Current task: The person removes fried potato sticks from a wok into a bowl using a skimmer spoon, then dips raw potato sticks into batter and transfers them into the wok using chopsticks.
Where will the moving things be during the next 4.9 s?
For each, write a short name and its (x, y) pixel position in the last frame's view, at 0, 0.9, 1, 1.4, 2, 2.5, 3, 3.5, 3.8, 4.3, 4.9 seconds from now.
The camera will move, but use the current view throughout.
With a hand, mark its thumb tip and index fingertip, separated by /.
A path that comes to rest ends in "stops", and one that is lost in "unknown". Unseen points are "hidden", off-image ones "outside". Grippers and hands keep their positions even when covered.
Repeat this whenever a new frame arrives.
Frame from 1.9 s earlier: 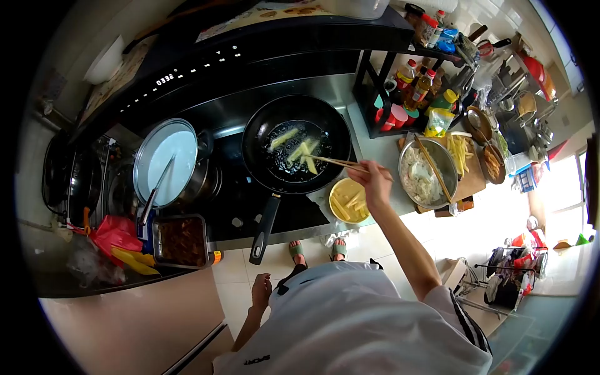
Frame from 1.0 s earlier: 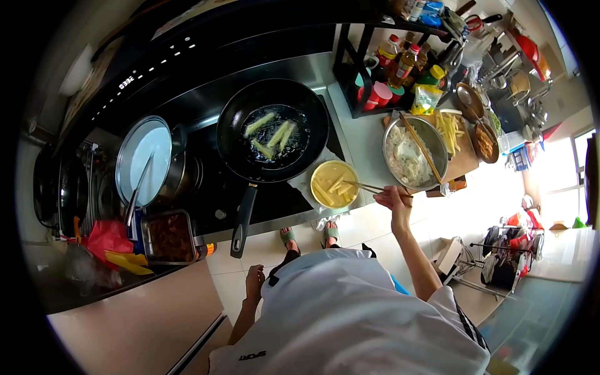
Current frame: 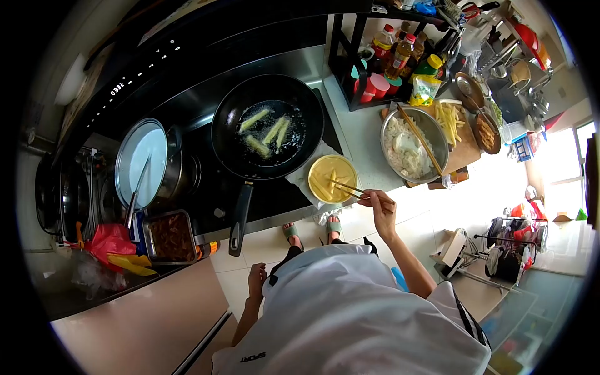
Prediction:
wooden chopsticks: (361, 192) (375, 192) (376, 190) (345, 154) (376, 171) (367, 182) (361, 186) (362, 193) (365, 183) (365, 180) (363, 172)
battered potato stick: (333, 181) (338, 175) (339, 174) (299, 140) (293, 134) stops
right hand: (375, 192)/(367, 193) (398, 192)/(387, 193) (401, 193)/(390, 193) (371, 153)/(360, 155) (390, 173)/(380, 170) (376, 181)/(369, 180) (375, 183)/(368, 183) (372, 193)/(366, 194) (379, 180)/(372, 182) (381, 174)/(373, 177) (378, 164)/(370, 169)

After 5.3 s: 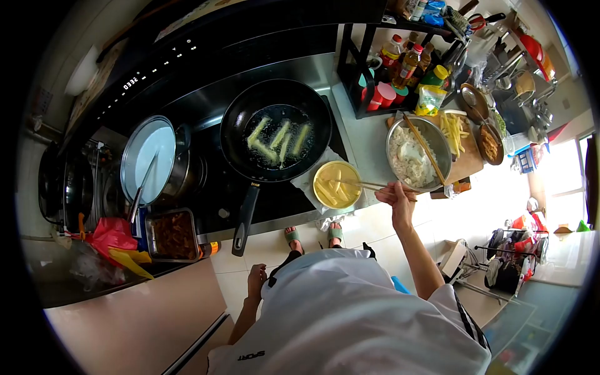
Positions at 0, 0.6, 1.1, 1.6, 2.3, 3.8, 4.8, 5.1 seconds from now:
wooden chopsticks: (381, 187) (352, 153) (342, 144) (382, 193) (370, 193) (380, 174) (380, 171) (377, 189)
short battered potato stick: (337, 178) (305, 147) (291, 135) stops
battered potato stick: hidden hidden hidden hidden (335, 191) (334, 157) (283, 116) (283, 116)
right hand: (398, 182)/(389, 186) (375, 146)/(365, 150) (357, 143)/(348, 143) (384, 187)/(379, 188) (380, 191)/(373, 192) (406, 171)/(395, 173) (399, 167)/(388, 167) (392, 186)/(385, 188)

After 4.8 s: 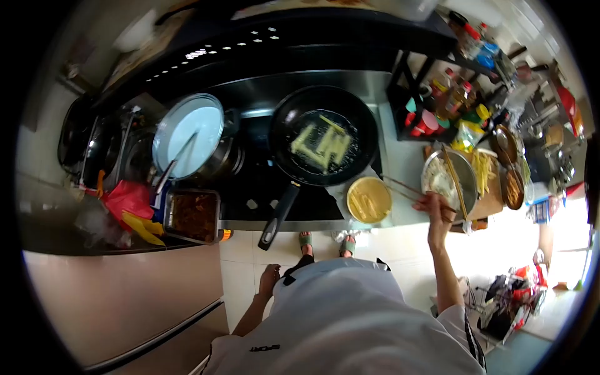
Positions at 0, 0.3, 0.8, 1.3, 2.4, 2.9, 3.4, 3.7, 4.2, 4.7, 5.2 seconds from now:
wooden chopsticks: (418, 196) (408, 212) (394, 196) (406, 202) (401, 216) (398, 217) (412, 217) (401, 180) (344, 162) (412, 211) (396, 192)
battered potato stick: hidden hidden hidden hidden hidden hidden (374, 198) (352, 160) (313, 163) (315, 158) (315, 158)
right hand: (436, 196)/(426, 194) (423, 212)/(415, 212) (412, 192)/(403, 195) (426, 199)/(416, 202) (409, 219)/(405, 216) (408, 221)/(402, 221) (431, 221)/(421, 220) (419, 183)/(408, 181) (344, 158)/(340, 160) (422, 211)/(416, 210) (410, 187)/(401, 191)

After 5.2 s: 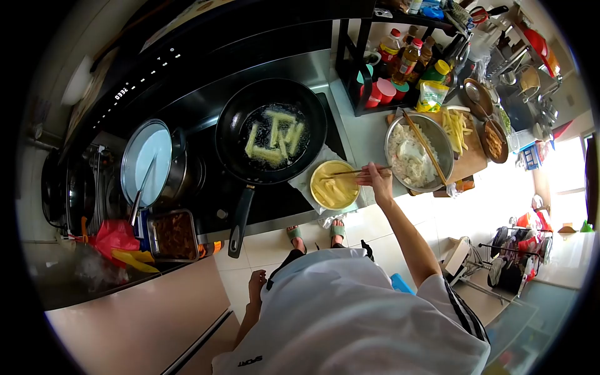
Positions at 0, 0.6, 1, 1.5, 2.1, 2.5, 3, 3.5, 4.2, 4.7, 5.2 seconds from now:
wooden chopsticks: (358, 172) (371, 181) (380, 191) (376, 187) (360, 162) (279, 128) (381, 179) (364, 183) (365, 190) (365, 197) (363, 197)
battered potato stick: hidden hidden (334, 184) (335, 185) (315, 151) (265, 133) stops
right hand: (372, 163)/(364, 169) (392, 176)/(382, 180) (403, 187)/(394, 190) (398, 181)/(388, 185) (387, 155)/(375, 158) (286, 115)/(282, 123) (391, 174)/(381, 174) (380, 177)/(371, 181) (382, 184)/(372, 187) (380, 193)/(373, 195) (374, 192)/(367, 195)

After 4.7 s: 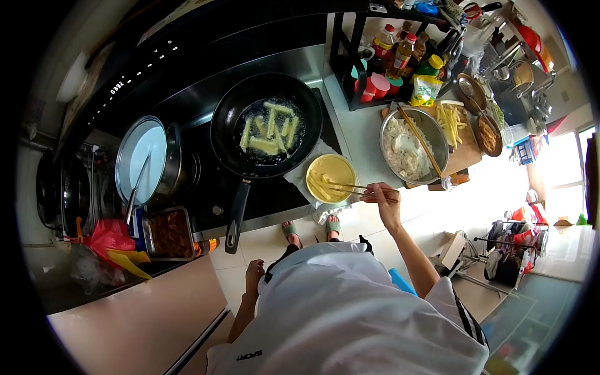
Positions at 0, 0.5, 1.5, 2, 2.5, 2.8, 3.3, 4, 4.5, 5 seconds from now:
wooden chopsticks: (362, 189) (360, 190) (338, 142) (273, 108) (379, 174) (371, 193) (368, 178) (365, 178) (373, 191) (368, 191)
battered potato stick: (323, 182) (325, 183) (287, 142) (253, 117) stops
right hand: (377, 185)/(370, 188) (371, 184)/(364, 187) (365, 131)/(354, 136) (280, 96)/(276, 104) (389, 169)/(380, 168) (374, 191)/(372, 192) (374, 174)/(368, 176) (384, 172)/(374, 177) (393, 186)/(385, 190) (383, 189)/(376, 193)

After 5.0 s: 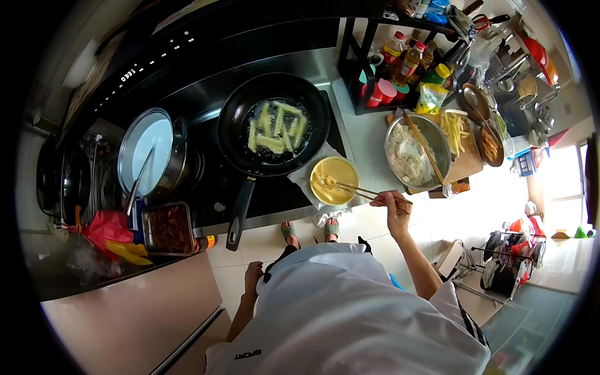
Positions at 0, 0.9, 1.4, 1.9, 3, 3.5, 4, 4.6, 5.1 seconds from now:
wooden chopsticks: (372, 194) (280, 161) (370, 190) (373, 184) (365, 185) (369, 182) (368, 181) (370, 190) (376, 195)
battered potato stick: (330, 182) (269, 154) (269, 147) stops
right hand: (387, 193)/(379, 197) (289, 163)/(287, 161) (386, 188)/(378, 191) (389, 181)/(380, 184) (370, 182)/(365, 183) (390, 178)/(380, 182) (386, 174)/(377, 179) (393, 187)/(383, 190) (400, 195)/(390, 197)

